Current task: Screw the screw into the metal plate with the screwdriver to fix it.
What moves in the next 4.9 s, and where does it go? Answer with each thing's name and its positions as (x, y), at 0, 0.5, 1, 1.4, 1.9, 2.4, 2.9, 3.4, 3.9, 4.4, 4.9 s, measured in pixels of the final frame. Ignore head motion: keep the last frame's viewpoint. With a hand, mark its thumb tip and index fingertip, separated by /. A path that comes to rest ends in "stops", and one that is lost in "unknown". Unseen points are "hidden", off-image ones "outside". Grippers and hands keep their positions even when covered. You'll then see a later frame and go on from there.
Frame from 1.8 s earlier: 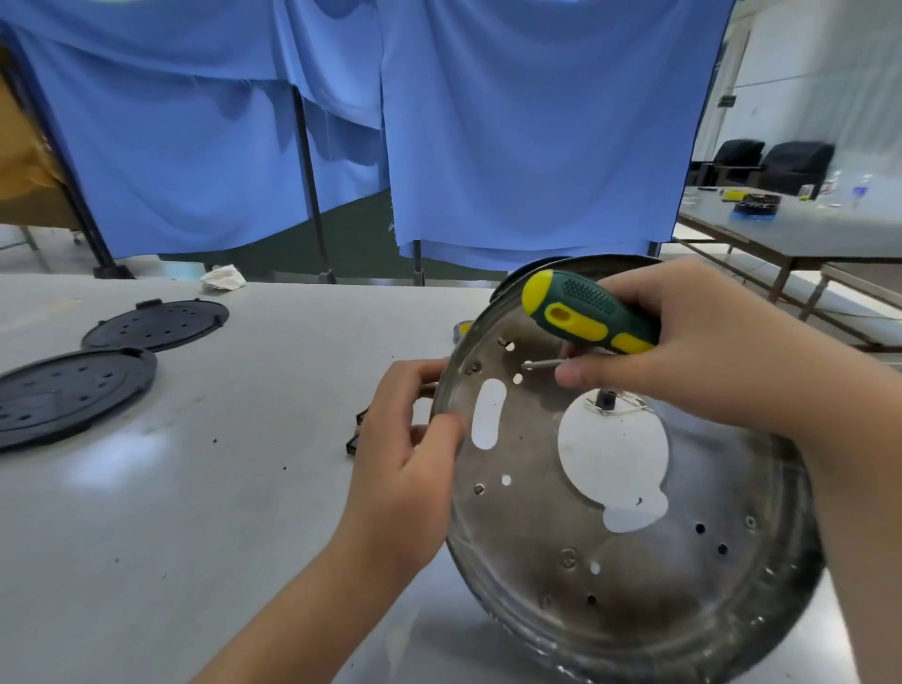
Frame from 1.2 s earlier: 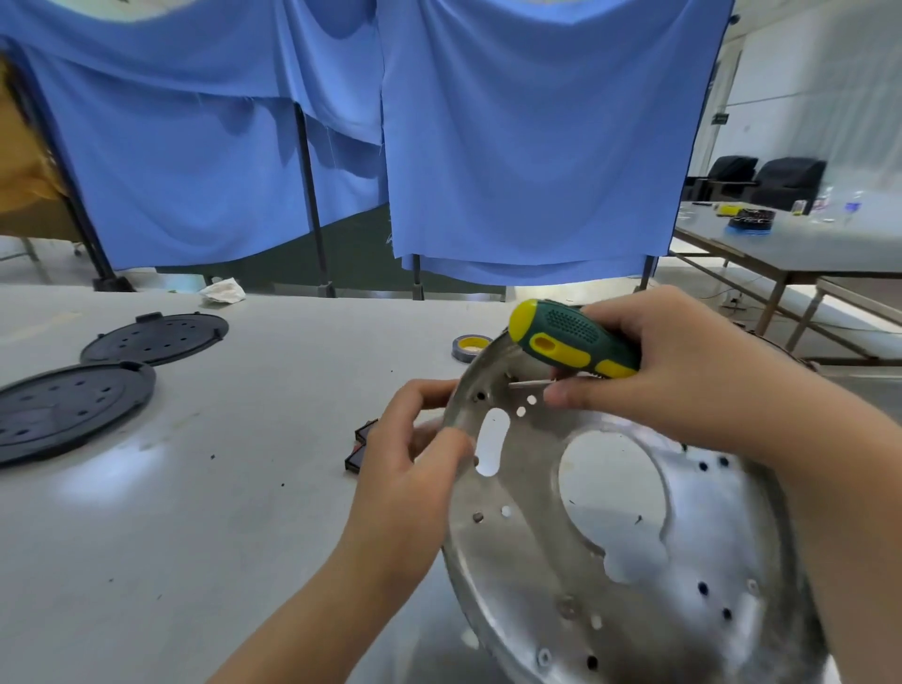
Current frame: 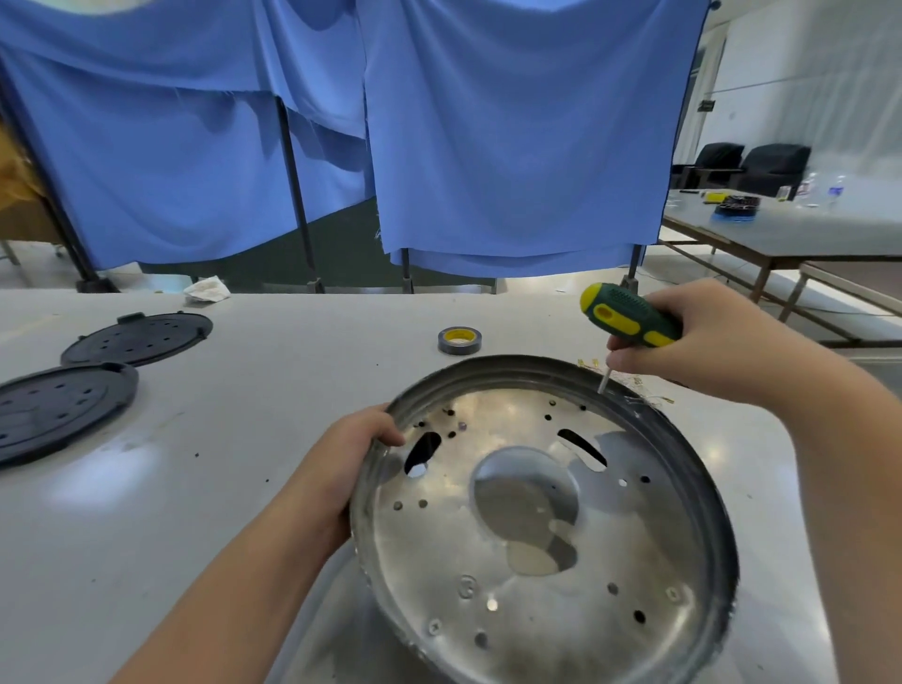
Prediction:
round metal plate with black housing: (543, 525) (526, 521) (527, 524) (526, 527) (527, 523) (531, 526) (578, 560) (575, 571) (569, 569) stops
green and yellow screwdriver: (645, 322) (591, 347) (579, 357) (559, 384) (601, 347) (630, 371) (623, 385) (606, 389) (602, 383) (601, 386) (620, 334)
long silver screw: (605, 379) (575, 396) (558, 404) (561, 409) (565, 417) (565, 417) (565, 417) (565, 417) (556, 436) (551, 436) (548, 437)
left hand: (399, 451)/(399, 446) (391, 440)/(402, 446) (389, 443)/(394, 451) (390, 442)/(384, 444) (389, 437)/(391, 437) (395, 446)/(405, 440) (421, 453)/(421, 484) (438, 453)/(419, 448) (532, 413)/(559, 414) (517, 433)/(553, 432) (517, 437)/(554, 428)
right hand: (600, 359)/(607, 352) (570, 369)/(598, 372) (557, 378)/(586, 380) (559, 396)/(563, 391) (573, 365)/(588, 369) (595, 406)/(614, 398) (593, 420)/(604, 407) (571, 426)/(580, 415) (568, 417)/(578, 410) (565, 417)/(578, 410) (584, 328)/(590, 349)

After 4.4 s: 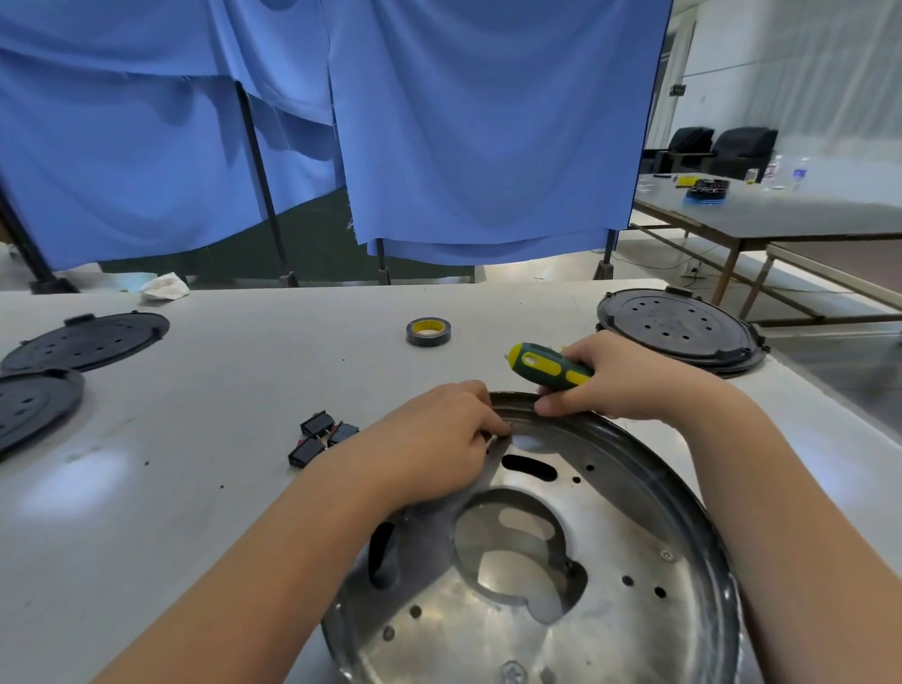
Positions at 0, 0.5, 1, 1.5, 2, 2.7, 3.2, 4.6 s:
green and yellow screwdriver: (564, 372) (579, 319) (579, 255) (566, 269) (564, 270) (562, 267) (566, 265) (515, 295)
left hand: (480, 424)/(518, 421) (480, 428)/(519, 417) (518, 462)/(485, 373) (526, 471)/(488, 376) (526, 472)/(488, 376) (526, 471)/(487, 374) (526, 471)/(489, 376) (530, 390)/(522, 387)
right hand: (529, 406)/(542, 398) (542, 314)/(550, 336) (562, 249)/(560, 221) (554, 266)/(551, 237) (553, 264)/(550, 237) (548, 265)/(545, 233) (553, 260)/(550, 228) (447, 313)/(489, 288)

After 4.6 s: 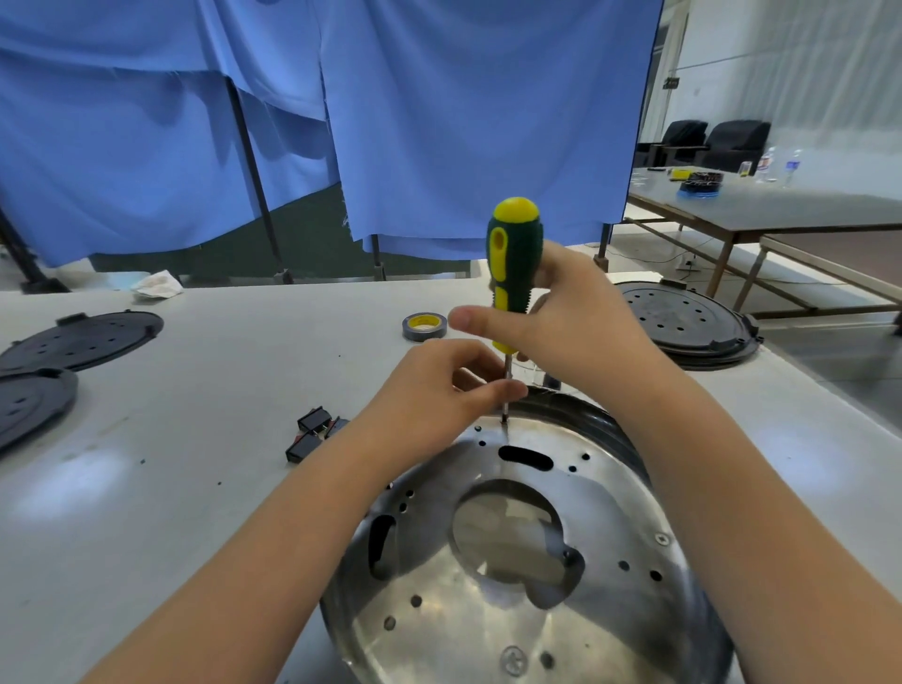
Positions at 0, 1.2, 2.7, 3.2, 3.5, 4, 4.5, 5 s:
green and yellow screwdriver: (510, 289) (528, 265) (538, 263) (570, 269) (514, 265) (508, 269) (537, 262) (537, 260)
left hand: (526, 384)/(518, 381) (514, 376)/(529, 382) (519, 386)/(528, 375) (539, 394)/(526, 388) (518, 381)/(525, 384) (537, 383)/(526, 386) (515, 374)/(532, 370) (522, 375)/(532, 377)
right hand: (442, 307)/(485, 282) (477, 301)/(493, 276) (486, 311)/(512, 294) (483, 293)/(546, 320) (496, 277)/(501, 254) (480, 311)/(492, 285) (522, 308)/(514, 253) (493, 296)/(509, 250)

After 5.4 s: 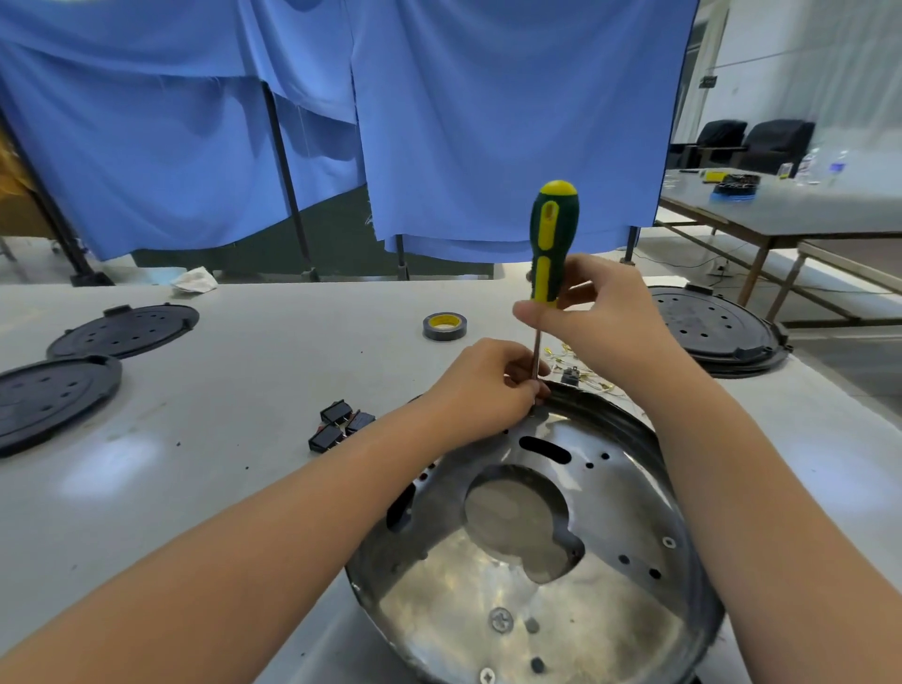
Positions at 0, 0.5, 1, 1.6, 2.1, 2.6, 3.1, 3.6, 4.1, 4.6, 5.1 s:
round metal plate with black housing: (536, 534) (536, 533) (536, 535) (538, 537) (522, 520) (505, 493) (504, 491) (523, 506) (538, 522) (548, 532) (548, 534)
green and yellow screwdriver: (548, 261) (596, 266) (632, 240) (643, 293) (604, 324) (624, 320) (511, 333) (489, 377) (497, 393) (497, 407) (492, 415)
left hand: (526, 382)/(549, 375) (480, 396)/(528, 398) (496, 399)/(522, 392) (468, 400)/(457, 407) (464, 377)/(445, 401) (439, 346)/(433, 365) (435, 342)/(429, 351) (445, 369)/(439, 382) (458, 382)/(454, 394) (465, 393)/(460, 407) (466, 396)/(462, 411)
right hand: (511, 300)/(530, 279) (521, 282)/(590, 304) (550, 241)/(606, 279) (598, 317)/(633, 332) (562, 359)/(593, 359) (583, 345)/(628, 359) (499, 351)/(518, 363) (492, 374)/(478, 373) (503, 398)/(496, 385) (504, 412)/(506, 392) (500, 415)/(488, 397)

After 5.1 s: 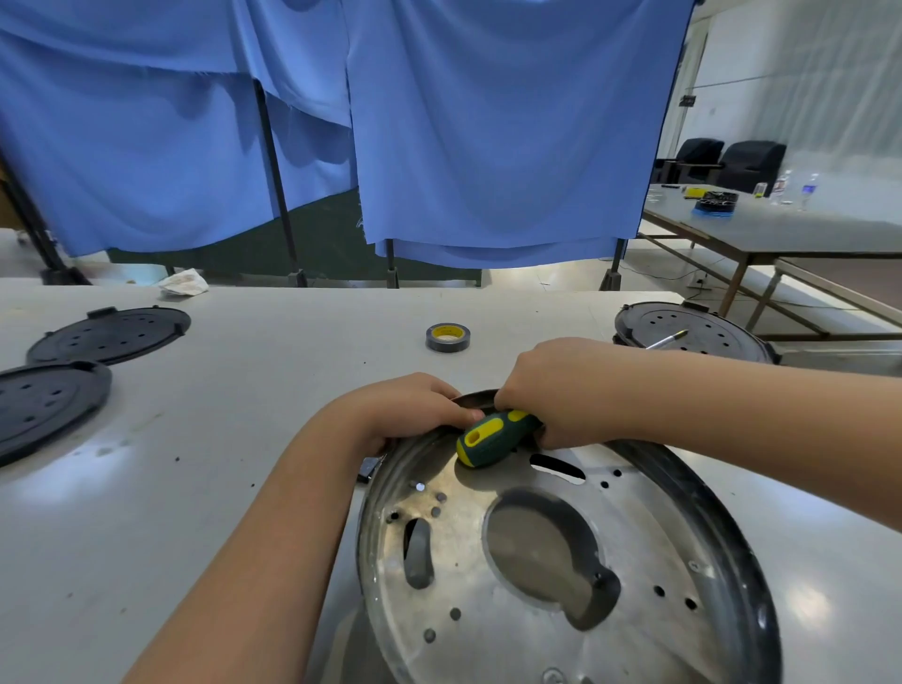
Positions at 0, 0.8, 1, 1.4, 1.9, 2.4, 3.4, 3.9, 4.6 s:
round metal plate with black housing: (567, 554) (565, 555) (564, 554) (511, 517) (467, 433) (457, 380) (493, 359) (511, 370) (519, 382)
green and yellow screwdriver: (510, 433) (527, 415) (544, 359) (746, 308) (687, 459) (669, 475) (679, 536) stops
long silver screw: hidden hidden (540, 401) (670, 348) hidden hidden hidden hidden (667, 483)
left hand: (483, 413)/(477, 428) (484, 419)/(476, 428) (485, 414)/(478, 422) (439, 379)/(437, 400) (386, 355)/(385, 384) (366, 342)/(374, 365) (386, 335)/(402, 350) (402, 322)/(410, 330) (423, 304)/(422, 298)
right hand: (518, 433)/(504, 415) (528, 409)/(529, 404) (536, 370)/(563, 375) (684, 340)/(691, 340) (660, 490)/(663, 488) (627, 472)/(643, 475) (590, 584)/(579, 559) (620, 512)/(622, 514) (653, 381)/(644, 386)

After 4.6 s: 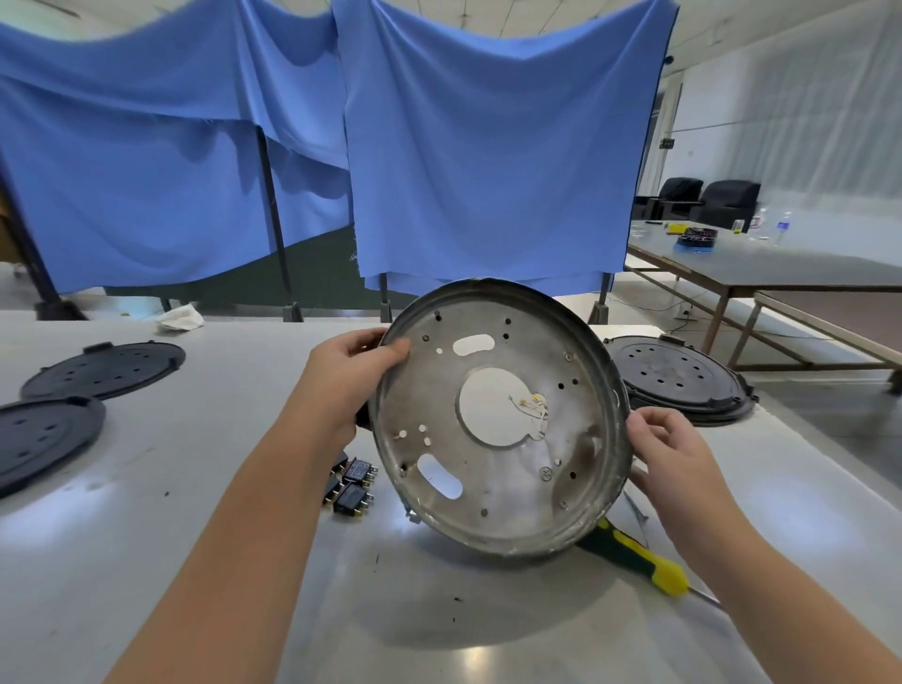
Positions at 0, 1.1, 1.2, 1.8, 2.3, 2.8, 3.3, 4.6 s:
round metal plate with black housing: (499, 416) (517, 434) (513, 440) (490, 376) (493, 366) hidden hidden (449, 383)
small metal nut: hidden hidden hidden hidden hidden (497, 443) (481, 469) hidden
left hand: (408, 343)/(407, 337) (437, 491)/(440, 482) (435, 490)/(431, 488) (424, 472)/(452, 473) (453, 488)/(488, 474) unknown
right hand: (625, 415)/(616, 419) (637, 349)/(632, 346) (636, 353)/(632, 349) (543, 449)/(541, 431) (565, 426)/(559, 418) (502, 456)/(504, 450) (480, 484)/(484, 471) (506, 480)/(494, 470)

